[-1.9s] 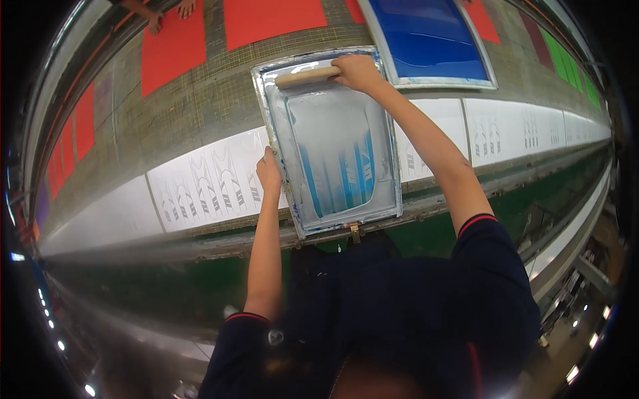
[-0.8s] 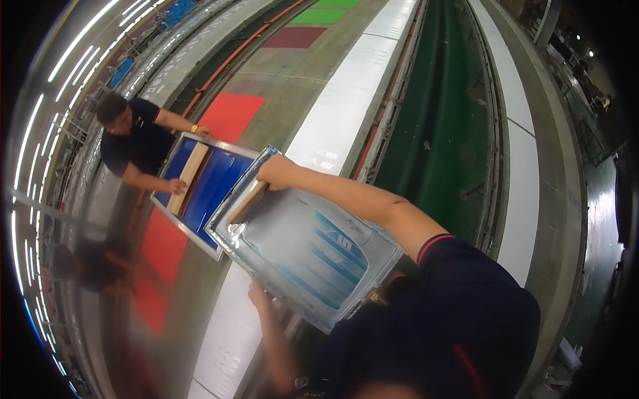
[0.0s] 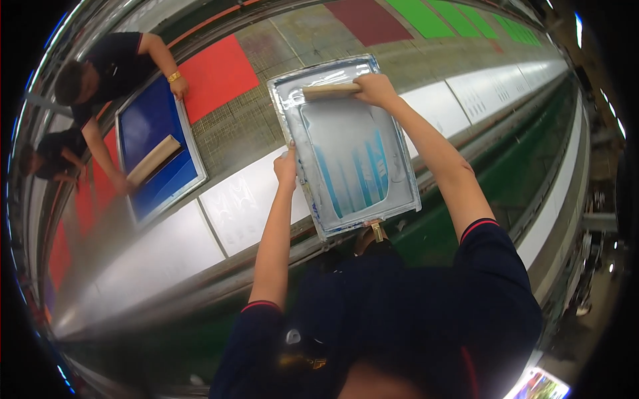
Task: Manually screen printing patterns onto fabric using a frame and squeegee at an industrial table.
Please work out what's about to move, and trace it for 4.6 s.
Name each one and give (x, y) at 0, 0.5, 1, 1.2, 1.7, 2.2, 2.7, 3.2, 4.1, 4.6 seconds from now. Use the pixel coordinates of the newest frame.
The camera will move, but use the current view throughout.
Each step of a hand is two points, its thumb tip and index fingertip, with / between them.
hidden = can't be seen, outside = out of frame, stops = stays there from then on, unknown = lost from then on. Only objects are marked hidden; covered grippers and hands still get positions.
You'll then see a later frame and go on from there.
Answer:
metal screen printing frame with turquoise mesh: (345, 150) (277, 251) outside outside outside (192, 388) (198, 379) (207, 380) (212, 366) (219, 360)
wooden-handled squeegee: (336, 91) (251, 194) (159, 383) (160, 378) (166, 377) (163, 355) (169, 341) (169, 333) (170, 318) (197, 332)
left hand: (292, 143)/(296, 161) (233, 248)/(234, 257) (152, 392)/(163, 390) (154, 389)/(164, 386) (159, 380)/(155, 376) (162, 377)/(161, 373) (164, 371)/(166, 365) (165, 369)/(165, 363) (154, 337)/(149, 330) (181, 332)/(182, 330)
right hand: (353, 98)/(355, 89) (269, 201)/(272, 189) (168, 390)/(166, 382) (171, 386)/(169, 379) (179, 386)/(179, 379) (176, 365)/(176, 355) (182, 349)/(182, 336) (189, 353)/(189, 340) (184, 317)/(185, 306) (211, 335)/(212, 328)

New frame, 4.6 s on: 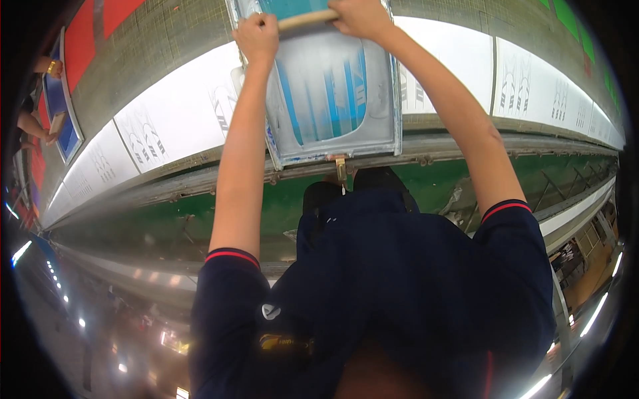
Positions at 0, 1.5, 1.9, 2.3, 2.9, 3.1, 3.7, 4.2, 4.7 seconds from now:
metal screen printing frame with turquoise mesh: (319, 72) (319, 72) (367, 34) (352, 27) (196, 73) (198, 71) (205, 69) (204, 77) (204, 77)
wooden-handled squeegee: (304, 20) (373, 114) (376, 103) (364, 112) (212, 139) (219, 138) (192, 75) (172, 8) (205, 94)
left hand: (271, 20)/(271, 21) (348, 107)/(345, 110) (285, 32)/(276, 29) (267, 17)/(275, 24) (142, 83)/(150, 78) (146, 84)/(155, 78) (151, 86)/(160, 79) (145, 28)/(147, 23) (181, 94)/(185, 95)
right hand: (332, 24)/(339, 14) (400, 119)/(400, 109) (398, 112)/(403, 103) (391, 119)/(393, 109) (236, 139)/(230, 132) (244, 138)/(239, 131) (219, 73)/(214, 66) outside (229, 91)/(225, 82)

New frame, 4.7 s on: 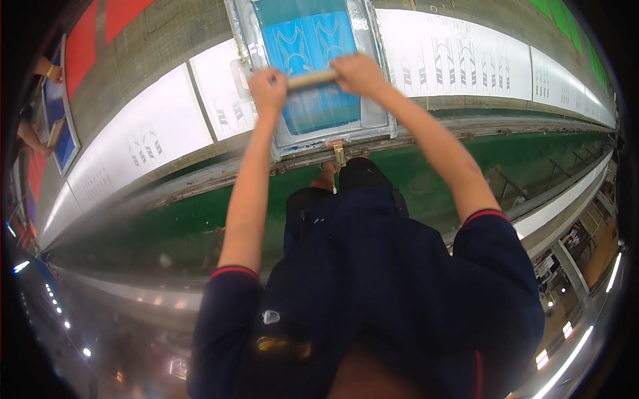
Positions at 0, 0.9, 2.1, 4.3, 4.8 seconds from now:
metal screen printing frame with turquoise mesh: (312, 65) (312, 65) (242, 65) (129, 140) (132, 139)
wooden-handled squeegee: (310, 79) (302, 37) (273, 146) (135, 161) (113, 103)
left hand: (281, 74)/(282, 77) (272, 34)/(274, 37) (179, 73)/(184, 69) (108, 152)/(111, 144) (113, 150)/(115, 144)
right hand: (338, 79)/(337, 69) (329, 40)/(330, 29) (300, 146)/(290, 136) (144, 163)/(137, 159) (119, 102)/(117, 94)

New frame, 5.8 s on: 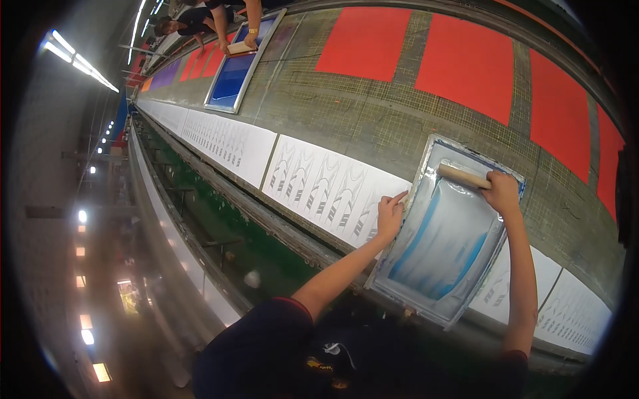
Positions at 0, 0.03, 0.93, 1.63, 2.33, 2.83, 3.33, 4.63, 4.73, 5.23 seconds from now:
metal screen printing frame with turquoise mesh: (447, 233) (447, 233) (445, 237) (445, 237) (445, 237) (445, 237) (449, 232) (451, 244) (457, 251) (463, 258)
wooden-handled squeegee: (467, 178) (467, 178) (466, 178) (411, 292) (457, 199) (408, 291) (411, 286) (408, 298) (411, 304) (417, 312)
left hand: (402, 205)/(405, 195) (402, 205)/(405, 193) (452, 157)/(444, 163) (399, 273)/(395, 274) (442, 177)/(436, 181) (395, 275)/(391, 276) (406, 194)/(402, 194) (421, 191)/(410, 204) (429, 200)/(416, 210) (452, 208)/(438, 216)
right hand: (483, 191)/(489, 183) (483, 191)/(490, 183) (481, 194)/(488, 187) (428, 303)/(433, 297) (471, 215)/(478, 207) (425, 303)/(428, 298) (425, 303)/(430, 296) (423, 315)/(427, 310) (422, 322)/(428, 315) (422, 330)/(430, 327)

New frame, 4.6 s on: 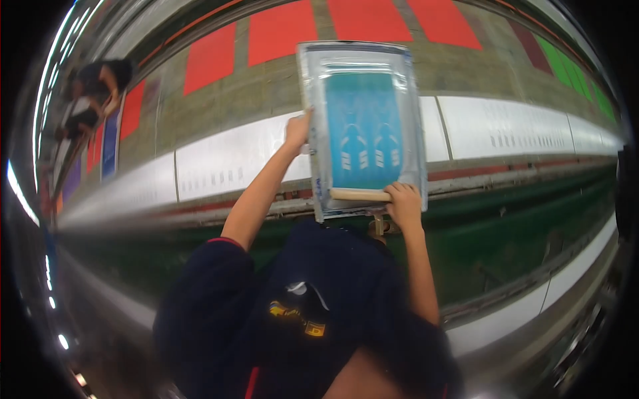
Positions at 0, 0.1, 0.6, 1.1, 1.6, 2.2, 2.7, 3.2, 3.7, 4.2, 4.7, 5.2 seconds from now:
metal screen printing frame with turquoise mesh: (363, 128) (373, 131) (384, 137) (387, 139) (383, 146) (373, 132) (358, 142) (362, 142) (358, 145) stops
wooden-handled squeegee: (365, 196) (373, 200) (384, 203) (384, 204) (378, 207) (373, 196) (363, 218) (358, 217) (356, 114) (348, 87) (360, 126) (360, 193)
left hand: (313, 108)/(313, 128) (324, 111)/(322, 130) (348, 111)/(344, 128) (354, 115)/(351, 132) (350, 118)/(350, 132) (328, 111)/(334, 121) (319, 125)/(324, 135) (313, 127)/(323, 138) (313, 135)/(306, 125) (321, 94)/(316, 89) (340, 122)/(338, 125) (343, 181)/(337, 185)
right hand: (391, 202)/(389, 192) (396, 209)/(394, 197) (402, 213)/(404, 203) (404, 212)/(403, 200) (400, 217)/(400, 206) (399, 206)/(395, 196) (390, 219)/(383, 208) (381, 223)/(374, 211) (378, 119)/(373, 111) (368, 87)/(369, 78) (378, 129)/(376, 120) (383, 194)/(381, 186)

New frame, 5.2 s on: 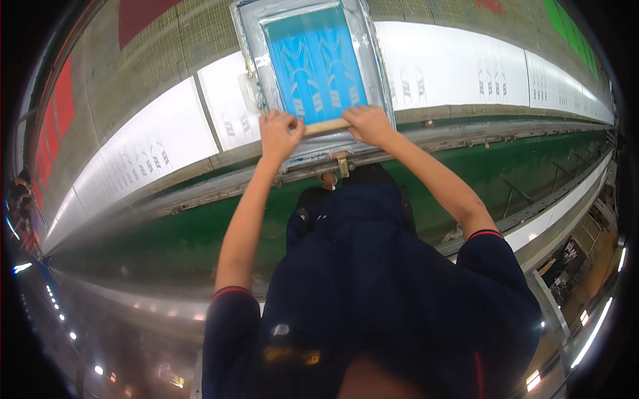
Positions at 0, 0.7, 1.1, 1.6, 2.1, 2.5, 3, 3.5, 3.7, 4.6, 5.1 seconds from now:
metal screen printing frame with turquoise mesh: (315, 72) (315, 72) (315, 72) (337, 65) (435, 56) (438, 57) (431, 61) (428, 69) stops
wooden-handled squeegee: (323, 127) (315, 95) (319, 138) (349, 130) (446, 116) (459, 126) (437, 25) outside (430, 13) (446, 77) (450, 116)
left hand: (300, 117)/(293, 124) (286, 92)/(284, 96) (284, 120)/(284, 123) (262, 46)/(257, 50) (391, 41)/(385, 43) (398, 39)/(391, 39) (399, 50)/(386, 43) outside (415, 4)/(408, 7) outside (433, 105)/(432, 109)
right hand: (350, 122)/(348, 113) (343, 96)/(340, 86) (354, 139)/(350, 130) (379, 134)/(376, 122) (465, 123)/(465, 113) (476, 128)/(475, 120) (456, 34)/(455, 27) outside (447, 22)/(448, 18) (439, 1)/outside (466, 115)/(466, 107)

